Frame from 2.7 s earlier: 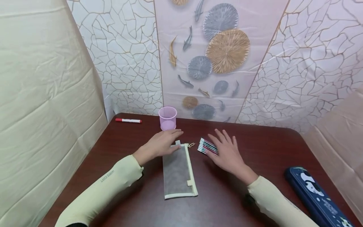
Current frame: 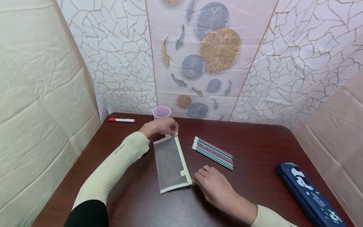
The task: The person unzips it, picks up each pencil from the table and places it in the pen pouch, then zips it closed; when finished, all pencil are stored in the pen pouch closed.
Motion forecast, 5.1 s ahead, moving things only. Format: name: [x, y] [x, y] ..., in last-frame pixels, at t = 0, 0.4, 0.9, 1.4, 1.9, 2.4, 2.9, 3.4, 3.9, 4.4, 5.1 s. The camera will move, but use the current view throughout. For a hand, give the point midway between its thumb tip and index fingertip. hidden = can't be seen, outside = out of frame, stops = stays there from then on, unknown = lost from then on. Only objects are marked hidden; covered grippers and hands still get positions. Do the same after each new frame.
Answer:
mesh zipper pen pouch: [171, 163] [177, 163] [185, 172] [185, 172] [179, 173] [177, 174] [182, 172] [182, 174] [178, 177] [177, 177] [175, 174]
left hand: [179, 135] [183, 133] [188, 138] [189, 149] [189, 173] [185, 173] [175, 166] [172, 168] [180, 170] [180, 169] [180, 165]
right hand: [201, 181] [203, 178] [198, 162] [197, 164] [189, 165] [189, 165] [198, 164] [199, 164] [199, 155] [218, 143] [219, 144]

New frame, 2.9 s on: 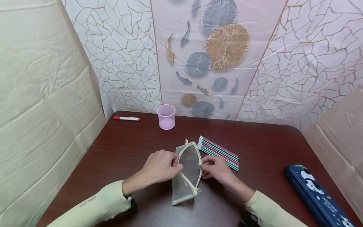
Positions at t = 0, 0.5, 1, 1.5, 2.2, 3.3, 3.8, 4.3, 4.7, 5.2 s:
mesh zipper pen pouch: [187, 173] [186, 175] [182, 178] [181, 178] [180, 175] [181, 171] stops
pink striped pencil: [220, 146] [220, 146] [220, 146] [220, 146] [221, 145] [218, 137] [201, 140] [191, 150] [189, 157] [189, 160]
left hand: [179, 167] [177, 169] [184, 170] [184, 169] [184, 166] [187, 162] [188, 160] stops
right hand: [202, 165] [204, 164] [204, 155] [224, 143] [225, 145] [220, 138] [203, 140] [195, 153] [194, 158] [192, 159]

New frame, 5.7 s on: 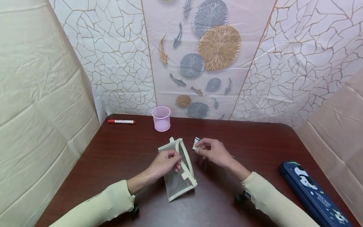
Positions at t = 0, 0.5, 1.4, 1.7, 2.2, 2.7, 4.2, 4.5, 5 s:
dark green striped pencil: [215, 147] [215, 147] [216, 145] [217, 146] [210, 143] [192, 146] hidden hidden hidden
right hand: [199, 148] [216, 142] [217, 144] [217, 144] [211, 141] [196, 141] [201, 143] [211, 138] [217, 143]

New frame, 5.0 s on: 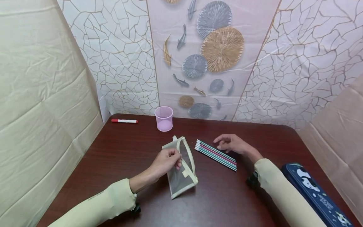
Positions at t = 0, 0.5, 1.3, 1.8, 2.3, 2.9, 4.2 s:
teal striped pencil: [217, 149] [217, 149] [218, 149] [219, 148] [220, 143] [198, 145] [190, 157]
right hand: [219, 144] [219, 147] [220, 147] [221, 147] [219, 142] [201, 139] [195, 158]

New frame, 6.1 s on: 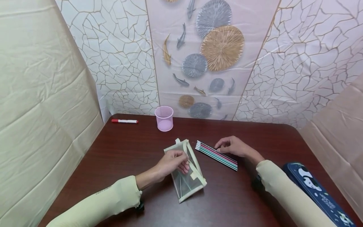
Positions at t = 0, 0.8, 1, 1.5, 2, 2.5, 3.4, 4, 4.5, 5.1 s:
black striped pencil: [217, 151] [219, 147] [219, 147] [216, 134] [203, 138] [193, 152] [191, 158] hidden hidden hidden
right hand: [220, 149] [220, 146] [220, 145] [217, 132] [206, 133] [197, 149] [196, 157] [207, 145] [218, 144] [218, 147]

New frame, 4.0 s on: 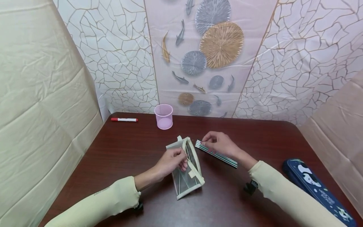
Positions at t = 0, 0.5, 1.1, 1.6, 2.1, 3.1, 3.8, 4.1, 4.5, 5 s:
pink striped pencil: [217, 150] [217, 150] [217, 150] [217, 150] [220, 149] [220, 143] [197, 145] [195, 150] [192, 154] [191, 158]
right hand: [206, 143] [218, 142] [218, 145] [217, 146] [219, 146] [217, 140] [201, 140] [198, 147] [195, 151] [195, 154]

